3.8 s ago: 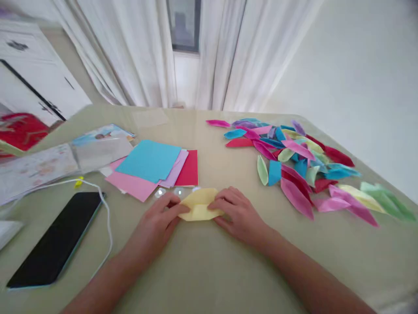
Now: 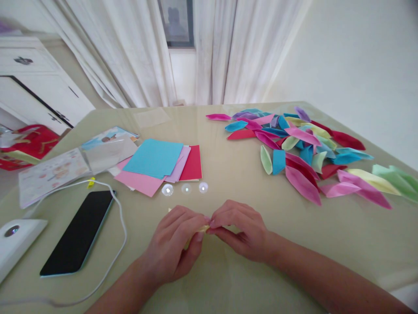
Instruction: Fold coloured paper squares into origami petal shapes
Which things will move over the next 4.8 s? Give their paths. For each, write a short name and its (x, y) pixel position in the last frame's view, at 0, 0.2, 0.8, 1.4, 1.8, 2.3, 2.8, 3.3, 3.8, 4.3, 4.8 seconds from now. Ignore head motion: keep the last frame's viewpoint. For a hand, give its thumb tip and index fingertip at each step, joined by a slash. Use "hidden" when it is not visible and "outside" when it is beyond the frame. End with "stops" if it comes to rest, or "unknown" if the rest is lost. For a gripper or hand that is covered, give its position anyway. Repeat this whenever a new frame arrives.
yellow folded paper: (195, 227) (193, 227) (198, 220) (200, 213) (198, 206) (198, 205) (198, 204) (199, 209) (194, 205) (194, 203) (200, 208)
left hand: (196, 233)/(210, 224) (196, 233)/(210, 228) (192, 223)/(207, 212) (197, 213)/(207, 208) (203, 220)/(208, 208) (206, 221)/(206, 213) (207, 222)/(205, 216) (209, 222)/(203, 224) (207, 224)/(205, 218) (208, 224)/(205, 216) (206, 222)/(204, 220)
right hand: (211, 232)/(209, 229) (212, 232)/(210, 231) (213, 219)/(209, 218) (214, 218)/(207, 214) (211, 218)/(207, 219) (214, 219)/(211, 213) (214, 216)/(210, 214) (211, 223)/(206, 212) (212, 225)/(211, 221) (213, 226)/(208, 225) (211, 225)/(209, 218)

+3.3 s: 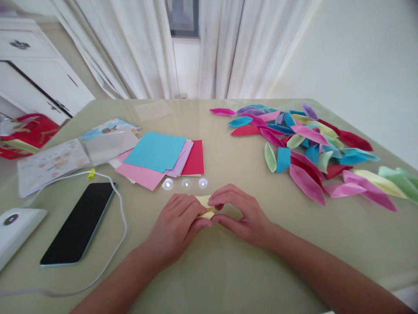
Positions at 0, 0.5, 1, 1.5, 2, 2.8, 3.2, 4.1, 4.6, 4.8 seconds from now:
yellow folded paper: (202, 205) (196, 201) (196, 199) (202, 204) (203, 209) (198, 192) (196, 191) (206, 183) stops
left hand: (211, 219)/(205, 219) (210, 220)/(207, 214) (210, 220)/(207, 212) (209, 218)/(206, 216) (206, 218)/(204, 228) (201, 210)/(203, 211) (203, 211)/(210, 204) (188, 196)/(193, 194) (191, 194)/(190, 187) (192, 198)/(192, 190)
right hand: (214, 220)/(209, 208) (215, 221)/(214, 217) (216, 222)/(210, 221) (213, 221)/(212, 214) (212, 229)/(208, 218) (220, 211)/(217, 209) (218, 206)/(212, 209) (225, 189)/(221, 190) stops

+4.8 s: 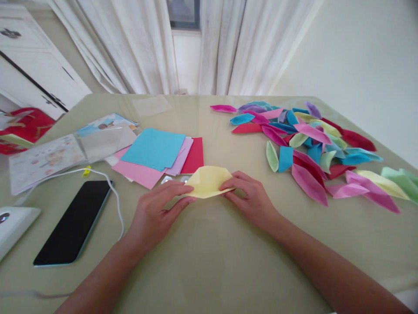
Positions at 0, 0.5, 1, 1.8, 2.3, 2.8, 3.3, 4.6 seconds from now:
left hand: (192, 198)/(192, 190) (184, 193)/(183, 186) (186, 195)/(189, 187) (184, 192)/(189, 191) (185, 192)/(187, 187) (190, 191)/(190, 185) (189, 195)/(191, 194) (192, 195)/(187, 186)

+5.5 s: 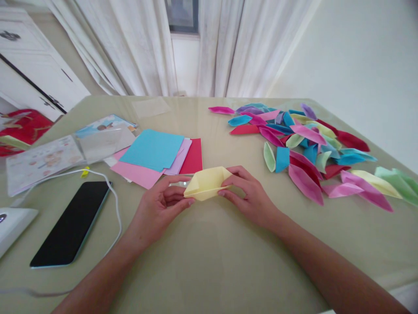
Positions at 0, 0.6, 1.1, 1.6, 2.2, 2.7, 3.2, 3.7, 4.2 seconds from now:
yellow folded paper: (207, 184) (208, 185) (212, 193) (210, 192) (212, 191) (210, 190) (202, 199) (203, 197) (208, 189)
left hand: (195, 200)/(191, 180) (194, 202)/(196, 191) (203, 213)/(208, 213) (201, 212)/(203, 214) (199, 211)/(203, 207) (204, 216)/(204, 206) (183, 193)/(184, 168) (179, 189)/(182, 181) (186, 194)/(190, 191)
right hand: (221, 191)/(220, 190) (222, 190)/(218, 191) (216, 206)/(209, 210) (216, 206)/(211, 208) (218, 203)/(210, 204) (219, 203)/(210, 203) (225, 200)/(211, 199) (223, 207)/(211, 193) (226, 189)/(215, 186)

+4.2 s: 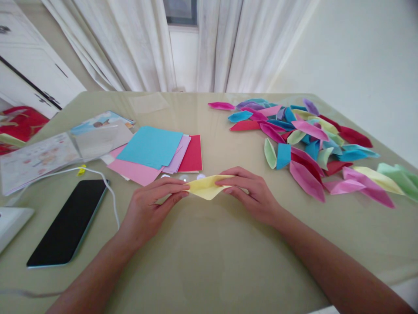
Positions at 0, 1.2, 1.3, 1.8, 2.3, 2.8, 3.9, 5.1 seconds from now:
yellow folded paper: (208, 187) (209, 189) (208, 190) (209, 192) (206, 193) (205, 192) (200, 190) (206, 198)
left hand: (185, 192)/(189, 188) (189, 191)/(191, 202) (188, 190)/(189, 206) (193, 194)/(195, 194) (192, 192)/(195, 189) (190, 200)/(196, 197) (188, 196)/(190, 198) (199, 212)/(207, 201)
right hand: (226, 187)/(215, 184) (227, 184)/(222, 193) (227, 185)/(222, 191) (223, 188)/(224, 193) (222, 192)/(214, 195) (220, 201)/(214, 195) (217, 197)/(216, 194) (218, 211)/(211, 210)

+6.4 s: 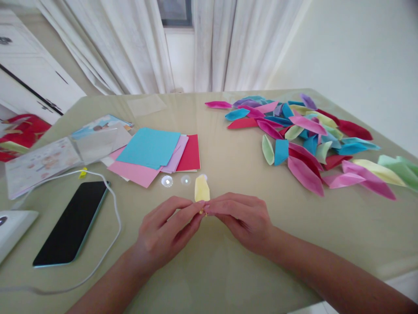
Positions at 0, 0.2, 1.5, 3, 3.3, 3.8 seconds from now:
yellow folded paper: (202, 193) (212, 190) (202, 191) (198, 214) (199, 220) (196, 204)
left hand: (196, 213)/(206, 205) (203, 217)/(207, 199) (182, 193)/(187, 194) (199, 209)/(207, 200) (203, 214)/(208, 217) (199, 211)/(198, 201)
right hand: (215, 212)/(204, 213) (214, 209)/(208, 209) (218, 202)/(219, 199) (218, 210)/(213, 214) (215, 219)/(210, 221) (214, 204)/(212, 206)

